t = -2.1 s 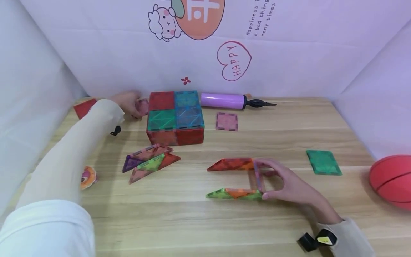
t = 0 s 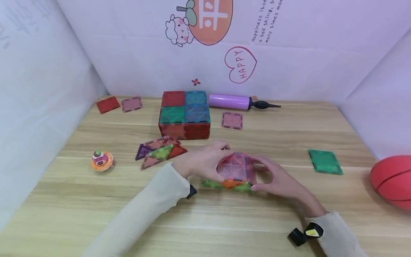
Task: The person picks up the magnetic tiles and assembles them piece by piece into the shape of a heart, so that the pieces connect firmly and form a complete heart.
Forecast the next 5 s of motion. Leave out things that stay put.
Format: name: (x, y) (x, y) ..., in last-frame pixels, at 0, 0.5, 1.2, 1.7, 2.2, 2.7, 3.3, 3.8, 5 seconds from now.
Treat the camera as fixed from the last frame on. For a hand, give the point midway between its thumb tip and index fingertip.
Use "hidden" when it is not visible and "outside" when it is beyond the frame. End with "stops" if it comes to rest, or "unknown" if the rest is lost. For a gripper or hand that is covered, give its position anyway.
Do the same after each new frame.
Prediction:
pink square magnetic tile: (132, 104) (132, 104) (132, 104) (132, 104) (140, 102) (140, 107) (134, 98) (120, 93) (208, 167)
left hand: (236, 167) (210, 151) (136, 104) (131, 98) (143, 110) (141, 110) (136, 101) (126, 95) (215, 166)

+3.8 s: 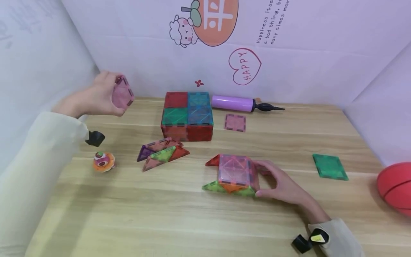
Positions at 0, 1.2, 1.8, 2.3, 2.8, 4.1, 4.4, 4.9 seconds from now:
pink square magnetic tile: (234, 170) (234, 170) (234, 170) (233, 169) (233, 167) (231, 162) stops
pink square magnetic tile: (123, 94) (210, 170) (209, 171) (209, 170) (209, 168) (208, 165) stops
pink square magnetic tile: (254, 176) (254, 176) (254, 176) (253, 174) (252, 171) (250, 167) stops
green and orange triangle tile strip: (230, 188) (230, 188) (230, 189) (230, 188) (229, 185) (228, 180) stops
left hand: (128, 95) (217, 169) (221, 171) (220, 171) unknown
right hand: (257, 176) (257, 177) (257, 176) (255, 175) (251, 171) (248, 140) (247, 130) (243, 132)

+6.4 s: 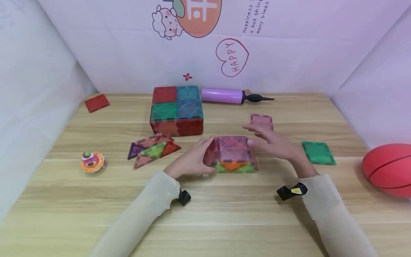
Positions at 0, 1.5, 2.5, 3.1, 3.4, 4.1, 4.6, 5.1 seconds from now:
pink square magnetic tile: (234, 149) (250, 139) (238, 132) (236, 128) hidden hidden hidden hidden
pink square magnetic tile: (253, 155) (242, 149) (229, 141) (227, 139) (224, 137) (219, 133) (215, 132) (214, 127)
green and orange triangle tile strip: (232, 167) (235, 125) (227, 118) (225, 116) (221, 114) (216, 111) (213, 110) (213, 105)
red and orange triangle tile strip: hidden (233, 153) (218, 137) (216, 133) (213, 132) hidden hidden hidden
left hand: (220, 153) (230, 133) (175, 101) (160, 104) (165, 107) stops
right hand: (249, 136) (250, 127) (239, 121) (237, 118) (234, 117) (227, 114) (224, 112) (222, 108)

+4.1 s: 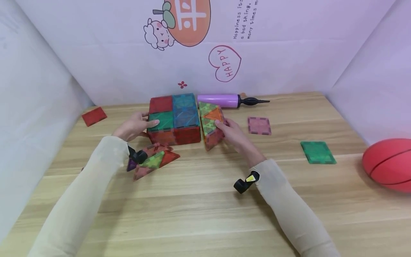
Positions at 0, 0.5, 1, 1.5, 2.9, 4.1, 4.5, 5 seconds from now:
pink square magnetic tile: (215, 138) (211, 138) (209, 133) stops
purple and pink triangle tile strip: (152, 151) (152, 151) (152, 151) (152, 151) (154, 161) (150, 151) (152, 148) (182, 160)
left hand: (160, 117) (160, 117) (160, 116) (160, 117) (164, 161) (154, 155) (154, 151) (185, 161)
right hand: (222, 119) (219, 117) (217, 113) (216, 112) (219, 138) (238, 143) (253, 137) (264, 125)

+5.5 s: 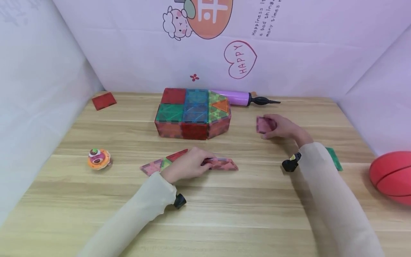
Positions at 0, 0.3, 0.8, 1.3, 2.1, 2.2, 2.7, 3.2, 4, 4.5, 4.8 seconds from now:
pink square magnetic tile: (266, 126) (265, 131) (252, 156) (246, 160) stops
purple and pink triangle tile strip: (218, 164) (222, 162) (227, 153) (227, 149) (221, 150) stops
pink, green and red triangle tile strip: (164, 163) (164, 163) (164, 163) (164, 163) (166, 169) (167, 170) (173, 174) (173, 172) (172, 176) (179, 176) (184, 181)
left hand: (218, 165) (223, 162) (227, 155) (227, 147) (174, 167) (174, 168) (177, 171) (171, 178) (175, 176) (186, 173) (188, 178)
right hand: (267, 125) (268, 131) (254, 157) (248, 161) stops

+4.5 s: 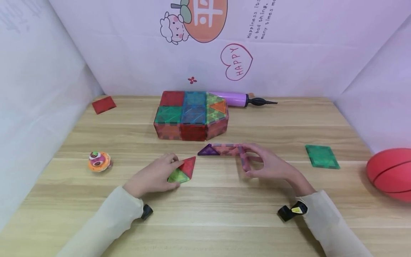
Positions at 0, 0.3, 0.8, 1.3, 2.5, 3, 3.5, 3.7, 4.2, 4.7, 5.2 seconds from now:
pink, green and red triangle tile strip: (179, 174) (182, 178) (199, 167) (228, 173) (222, 173) stops
green square magnetic tile: (322, 156) (322, 156) (322, 156) (322, 156) (322, 156) (322, 156) (322, 156) (322, 156) (320, 155) (301, 156) (244, 146)
left hand: (186, 174) (188, 178) (201, 170) (227, 174) (204, 176) stops
right hand: (246, 160) (247, 160) (246, 160) (243, 161) (242, 161) (243, 160) (260, 157) (281, 152) (319, 155) (302, 155) (245, 147)

